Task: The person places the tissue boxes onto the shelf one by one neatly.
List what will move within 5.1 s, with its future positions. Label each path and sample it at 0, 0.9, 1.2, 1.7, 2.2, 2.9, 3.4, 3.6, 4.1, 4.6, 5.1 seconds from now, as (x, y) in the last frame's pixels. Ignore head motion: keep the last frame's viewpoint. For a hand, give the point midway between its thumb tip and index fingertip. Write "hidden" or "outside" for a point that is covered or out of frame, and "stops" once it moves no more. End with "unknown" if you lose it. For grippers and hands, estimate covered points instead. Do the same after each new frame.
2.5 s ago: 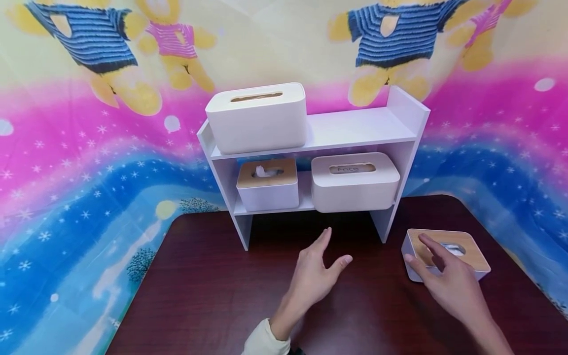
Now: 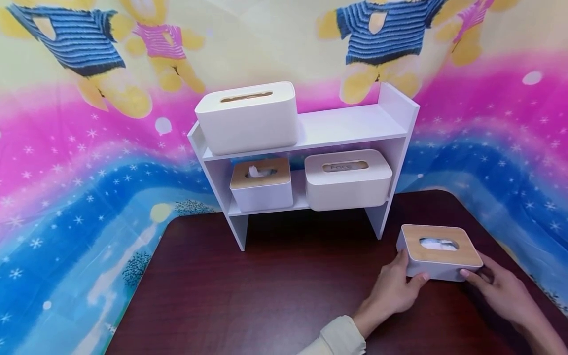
white tissue box with wooden lid: (438, 252) (424, 258) (417, 258) (401, 258) (382, 256) (352, 244) (351, 225) (351, 214) (355, 188) (357, 163) (359, 131)
left hand: (423, 259) (404, 258) (394, 256) (373, 254) (353, 252) (324, 244) (318, 226) (318, 215) (318, 187) (317, 160) (319, 130)
right hand: (473, 256) (462, 253) (456, 254) (438, 255) (417, 252) (389, 242) (392, 222) (396, 210) (405, 182) (410, 151) (411, 118)

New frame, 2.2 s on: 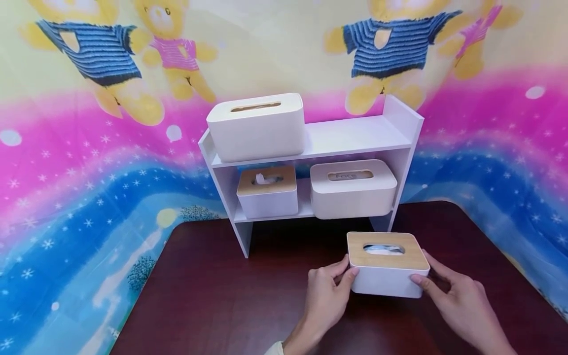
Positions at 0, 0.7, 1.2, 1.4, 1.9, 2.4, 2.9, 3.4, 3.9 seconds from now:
white tissue box with wooden lid: (387, 263) (358, 251) (357, 231) (358, 220) (363, 194) (365, 170) (367, 140) (360, 119) (360, 116)
left hand: (358, 260) (329, 251) (323, 232) (323, 221) (324, 194) (324, 167) (327, 139) (324, 121) (328, 115)
right hand: (422, 261) (394, 250) (397, 230) (401, 218) (410, 190) (415, 160) (415, 128) (404, 105) (398, 99)

